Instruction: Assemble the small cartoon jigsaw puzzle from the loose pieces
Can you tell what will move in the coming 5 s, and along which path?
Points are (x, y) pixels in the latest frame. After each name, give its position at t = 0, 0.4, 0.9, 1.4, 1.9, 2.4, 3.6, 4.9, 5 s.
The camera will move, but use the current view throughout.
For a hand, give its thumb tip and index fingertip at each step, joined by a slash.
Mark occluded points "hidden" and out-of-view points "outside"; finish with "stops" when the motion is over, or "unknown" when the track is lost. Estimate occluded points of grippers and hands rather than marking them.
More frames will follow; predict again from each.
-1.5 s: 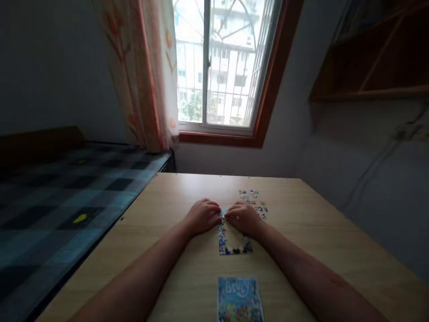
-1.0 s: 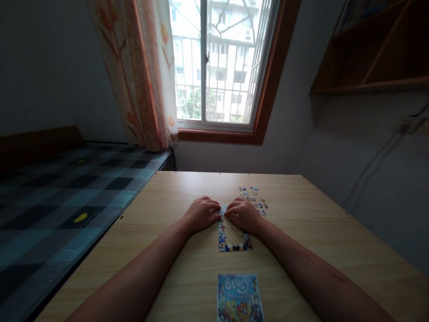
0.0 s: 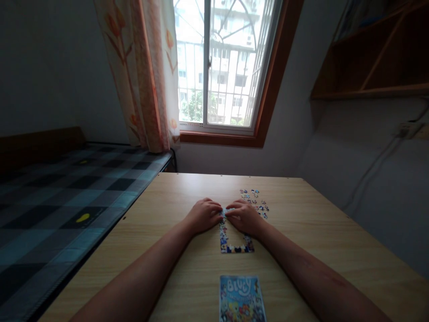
left hand: (222, 217)/(225, 213) (223, 217)/(225, 213) (223, 217)/(225, 213) (222, 217)/(225, 211) (217, 214)/(227, 217) (218, 214)/(226, 217) (204, 201)/(206, 204) (206, 202)/(207, 208) (205, 203)/(207, 209)
right hand: (227, 216)/(224, 218) (226, 216)/(223, 219) (227, 216)/(225, 219) (240, 205)/(232, 206) (250, 198)/(243, 202) (281, 191)/(274, 190) (272, 195)/(267, 190) (263, 181)/(262, 180) (254, 185)/(253, 184)

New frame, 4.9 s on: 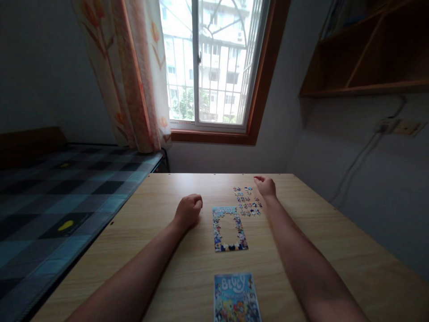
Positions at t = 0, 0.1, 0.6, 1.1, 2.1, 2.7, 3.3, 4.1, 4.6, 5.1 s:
light blue jigsaw piece: (241, 194) (241, 194) (241, 194) (241, 194) (239, 194) (235, 199) (225, 213) stops
left hand: (199, 203)/(200, 210) (199, 204)/(200, 210) (199, 204)/(201, 210) (199, 204)/(202, 210) (199, 204)/(201, 210) (204, 210)/(211, 213) (209, 217)/(220, 218) stops
right hand: (256, 180)/(255, 179) (247, 184)/(246, 183) (243, 195)/(243, 196) (242, 195)/(242, 196) (239, 195)/(235, 192) (237, 204)/(231, 193) (226, 217)/(226, 211) (227, 212)/(230, 212) (227, 216)/(230, 216) (227, 211)/(232, 211)

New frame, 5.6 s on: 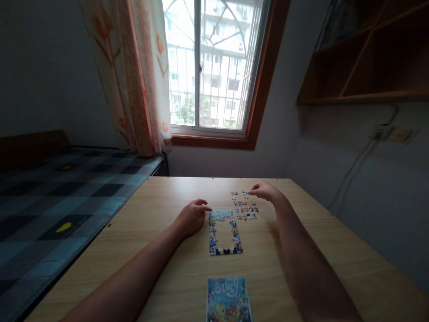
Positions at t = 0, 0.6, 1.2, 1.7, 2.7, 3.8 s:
left hand: (203, 212)/(212, 212) (197, 206)/(204, 204) (197, 207)/(204, 205) (198, 206)/(204, 205) (201, 207)/(205, 206) (200, 206)/(195, 198)
right hand: (248, 194)/(251, 196) (256, 194)/(250, 189) (256, 194)/(250, 189) (255, 194)/(251, 190) (260, 194)/(257, 193) (265, 196)/(262, 193)

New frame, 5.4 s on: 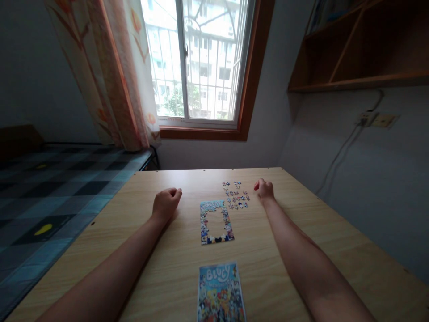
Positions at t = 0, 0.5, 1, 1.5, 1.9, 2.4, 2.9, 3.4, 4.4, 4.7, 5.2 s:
right hand: (258, 181)/(256, 187) (258, 181)/(254, 188) (256, 179)/(253, 188) (254, 179)/(250, 189) (253, 180)/(249, 189) (228, 195)/(228, 196) (229, 201)/(231, 201) (227, 200)/(228, 201) stops

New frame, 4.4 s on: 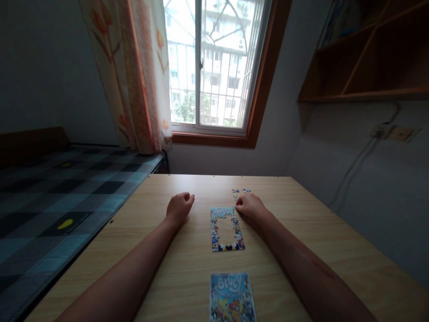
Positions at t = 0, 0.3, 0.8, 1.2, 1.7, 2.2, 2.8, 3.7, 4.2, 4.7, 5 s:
multicolored jigsaw piece: (237, 208) (237, 207) (237, 207) (237, 207) (237, 208) (231, 204) (232, 209) (229, 219) (227, 216) stops
left hand: (194, 196)/(187, 205) (193, 196)/(187, 205) (194, 196)/(187, 205) (194, 196)/(187, 205) (194, 196)/(187, 205) (193, 196)/(188, 205) (218, 211)/(213, 214) (228, 219)/(225, 221) (227, 219)/(229, 217) stops
right hand: (238, 207)/(237, 208) (240, 209)/(238, 209) (239, 208)/(236, 207) (239, 209)/(236, 209) (238, 209)/(236, 209) (227, 197)/(226, 194) (232, 206)/(234, 206) (230, 214)/(231, 205) (229, 215)/(226, 201) (230, 220)/(229, 195) (230, 220)/(229, 196)

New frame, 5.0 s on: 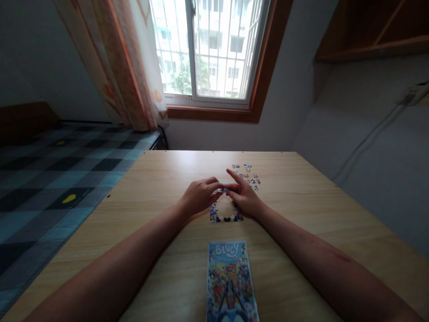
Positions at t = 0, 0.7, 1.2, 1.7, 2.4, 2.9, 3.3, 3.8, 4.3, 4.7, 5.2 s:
right hand: (227, 193)/(226, 170) (227, 193)/(225, 185) (229, 186)/(229, 185) (229, 187)/(228, 184) (227, 191)/(225, 188) (226, 191)/(223, 191) (225, 190)/(227, 186) (223, 193)/(223, 194) (229, 188)/(226, 189) (227, 191)/(224, 192) (236, 187)/(227, 185)

